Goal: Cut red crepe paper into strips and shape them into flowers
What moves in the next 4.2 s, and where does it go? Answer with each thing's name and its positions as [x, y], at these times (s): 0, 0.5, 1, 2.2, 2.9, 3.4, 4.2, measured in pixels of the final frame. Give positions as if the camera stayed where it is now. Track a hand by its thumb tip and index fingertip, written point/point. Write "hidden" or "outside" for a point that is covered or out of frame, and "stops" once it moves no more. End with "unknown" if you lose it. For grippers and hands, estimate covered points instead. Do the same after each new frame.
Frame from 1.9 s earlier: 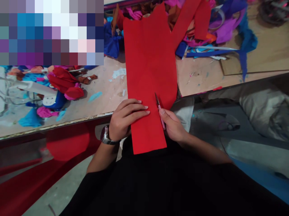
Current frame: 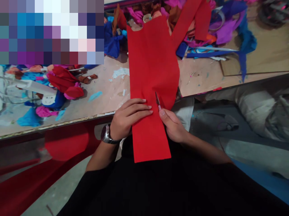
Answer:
wide red crepe paper sheet: [152, 87] [151, 82] [152, 83] [152, 82] [151, 82] [151, 78] [149, 81]
left hand: [145, 116]/[155, 111] [144, 114]/[154, 107] [144, 111]/[154, 104] [144, 111]/[155, 103] [145, 115]/[156, 107] [140, 109]/[154, 103] [141, 115]/[154, 109]
right hand: [159, 109]/[157, 120] [161, 110]/[162, 124] [161, 110]/[162, 125] [164, 109]/[162, 125] [161, 108]/[160, 122] [162, 103]/[159, 117] [158, 103]/[157, 117]

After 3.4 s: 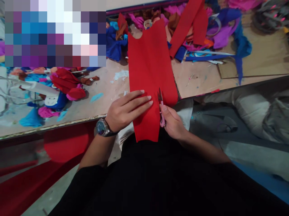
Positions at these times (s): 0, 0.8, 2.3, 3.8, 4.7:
wide red crepe paper sheet: [151, 80] [150, 83] [146, 84] stops
left hand: [141, 110]/[154, 104] [141, 116]/[154, 110] [137, 112]/[150, 104] [139, 114]/[152, 106] [137, 104]/[149, 95]
right hand: [162, 104]/[159, 118] [158, 104]/[157, 118] [158, 109]/[157, 123] [157, 104]/[157, 118] [159, 106]/[156, 119]

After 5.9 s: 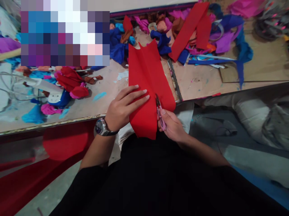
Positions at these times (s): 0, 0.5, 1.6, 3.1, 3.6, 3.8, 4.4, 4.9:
pink-handled scissors: [159, 110] [160, 110] [161, 108] [160, 106] stops
left hand: [139, 105]/[151, 96] [139, 106]/[152, 97] [140, 108]/[154, 100] [140, 109]/[154, 103] [141, 110]/[154, 103] [140, 110]/[154, 103] [141, 112]/[154, 105] [135, 109]/[144, 97]
right hand: [161, 109]/[156, 120] [162, 108]/[156, 119] [160, 105]/[159, 119] [160, 105]/[160, 119] [160, 104]/[159, 118] [160, 104]/[158, 117] [161, 103]/[160, 118] [162, 102]/[158, 113]

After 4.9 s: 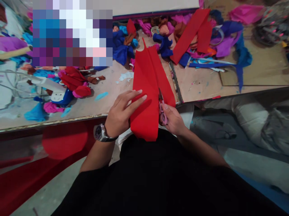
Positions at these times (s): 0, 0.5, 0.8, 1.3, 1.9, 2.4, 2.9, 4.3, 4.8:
wide red crepe paper sheet: [150, 89] [151, 87] [155, 81] [155, 91] [160, 94] [157, 93] [157, 97] [160, 68] [152, 65]
pink-handled scissors: [162, 106] [163, 104] [164, 105] [166, 118] [166, 122] [163, 123] [162, 118] [154, 124] [155, 126]
left hand: [136, 110]/[146, 98] [145, 137]/[141, 136] [140, 127]/[140, 124] [139, 128]/[144, 115] [153, 110]/[149, 81] [153, 119]/[157, 92] [153, 110]/[150, 87] [148, 118]/[159, 85] [143, 113]/[137, 77]
right hand: [163, 103]/[159, 114] [164, 102]/[159, 113] [165, 105]/[159, 114] [168, 120]/[164, 127] [166, 126]/[165, 131] [164, 125]/[164, 132] [161, 124]/[164, 127] [155, 127]/[148, 130] [156, 129]/[149, 135]

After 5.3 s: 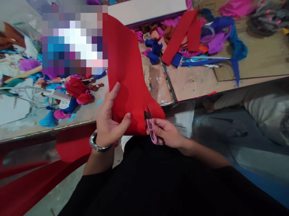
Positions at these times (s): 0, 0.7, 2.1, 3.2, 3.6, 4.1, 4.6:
wide red crepe paper sheet: [129, 79] [128, 84] [128, 88] [127, 88] [125, 87] stops
left hand: [132, 113]/[120, 85] [133, 112]/[118, 86] [138, 119]/[119, 91] [137, 120]/[116, 93] [135, 120]/[116, 93] [137, 121]/[115, 94] [134, 120]/[114, 94]

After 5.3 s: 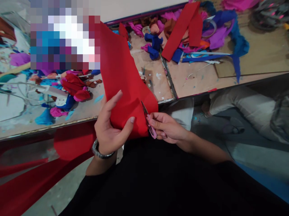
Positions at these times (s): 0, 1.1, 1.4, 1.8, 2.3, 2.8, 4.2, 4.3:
wide red crepe paper sheet: [125, 85] [125, 89] [123, 89] [121, 91] [126, 94] [131, 97] [125, 95] [125, 95]
left hand: [136, 118]/[121, 94] [135, 119]/[120, 96] [135, 120]/[115, 97] [135, 121]/[112, 98] [133, 120]/[114, 97] [130, 110]/[120, 90] [132, 117]/[118, 89] [132, 117]/[118, 89]

